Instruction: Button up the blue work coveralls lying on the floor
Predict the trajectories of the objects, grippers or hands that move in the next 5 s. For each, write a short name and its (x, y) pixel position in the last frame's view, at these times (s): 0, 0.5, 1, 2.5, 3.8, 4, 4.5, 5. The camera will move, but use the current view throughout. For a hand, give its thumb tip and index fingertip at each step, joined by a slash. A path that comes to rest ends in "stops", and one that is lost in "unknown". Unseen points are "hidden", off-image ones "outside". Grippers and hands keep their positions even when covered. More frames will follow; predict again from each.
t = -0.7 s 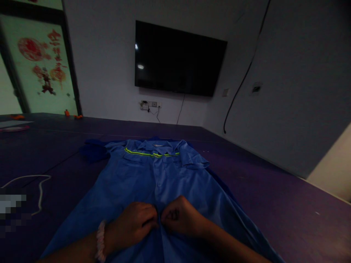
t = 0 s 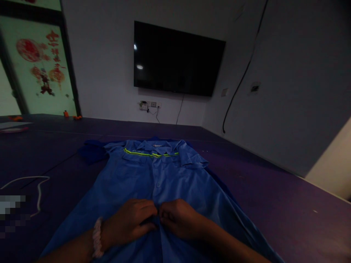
left hand: (154, 227)/(154, 223) (150, 225)/(157, 226) (148, 227)/(153, 231) (147, 225)/(153, 230) (150, 226)/(153, 229) (151, 227)/(154, 231) (153, 227)/(155, 230) (153, 226)/(157, 229)
right hand: (164, 222)/(160, 222) (163, 224)/(160, 223) (162, 225)/(159, 225) (161, 229)/(161, 225) (158, 226)/(160, 223) (159, 225)/(160, 222) (162, 224)/(161, 220) (163, 219)/(163, 224)

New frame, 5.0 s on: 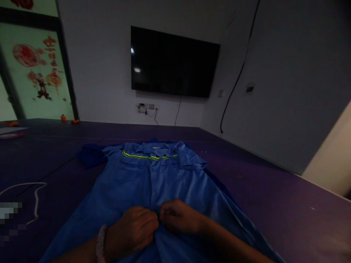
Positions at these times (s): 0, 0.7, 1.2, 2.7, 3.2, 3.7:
left hand: (153, 229)/(157, 232) (153, 231)/(156, 235) (154, 236)/(159, 239) (154, 234)/(155, 237) (156, 238)/(153, 240) (161, 260)/(153, 242)
right hand: (163, 222)/(163, 226) (157, 224)/(162, 223) (160, 225)/(163, 225) (159, 222)/(162, 223) (158, 228)/(158, 225) (160, 235)/(159, 228)

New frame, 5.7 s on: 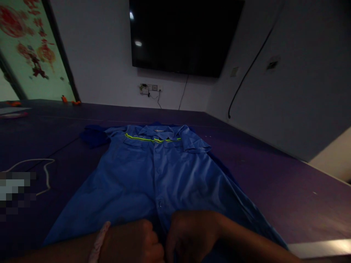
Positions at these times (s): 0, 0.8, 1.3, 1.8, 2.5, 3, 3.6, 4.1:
light blue work shirt with thin reflective stripe: (159, 181) (158, 179) (159, 172) stops
right hand: outside outside/(183, 256) (174, 195)/(166, 195) (167, 181)/(162, 179) (164, 184)/(162, 182) (162, 190)/(160, 193) (164, 189)/(161, 189) (165, 188)/(161, 190)

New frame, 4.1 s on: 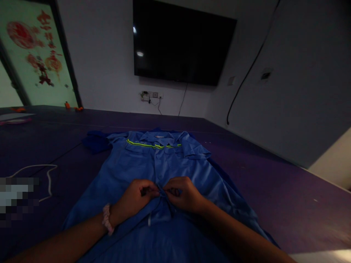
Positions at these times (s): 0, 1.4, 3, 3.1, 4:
light blue work shirt with thin reflective stripe: (161, 178) (161, 177) (159, 180) (159, 179) (157, 166)
left hand: (160, 194)/(159, 196) (156, 204)/(167, 204) unknown
right hand: (167, 194)/(163, 196) (163, 201)/(162, 201) (181, 250)/(183, 260) (184, 233)/(178, 233) (179, 138)/(179, 135)

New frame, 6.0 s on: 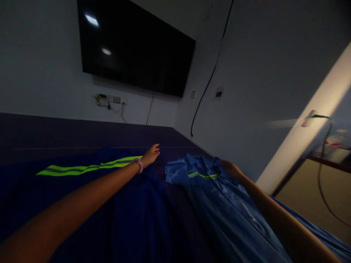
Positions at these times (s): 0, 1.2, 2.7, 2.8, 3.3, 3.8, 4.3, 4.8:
light blue work shirt with thin reflective stripe: (228, 205) (217, 195) stops
dark blue coveralls with wide reflective stripe: (104, 216) (100, 215) (100, 210) stops
left hand: (160, 153)/(160, 145) (98, 171)/(103, 170) (104, 167)/(107, 169) stops
right hand: (220, 164)/(217, 163) (110, 169)/(110, 175) (108, 167)/(109, 169) stops

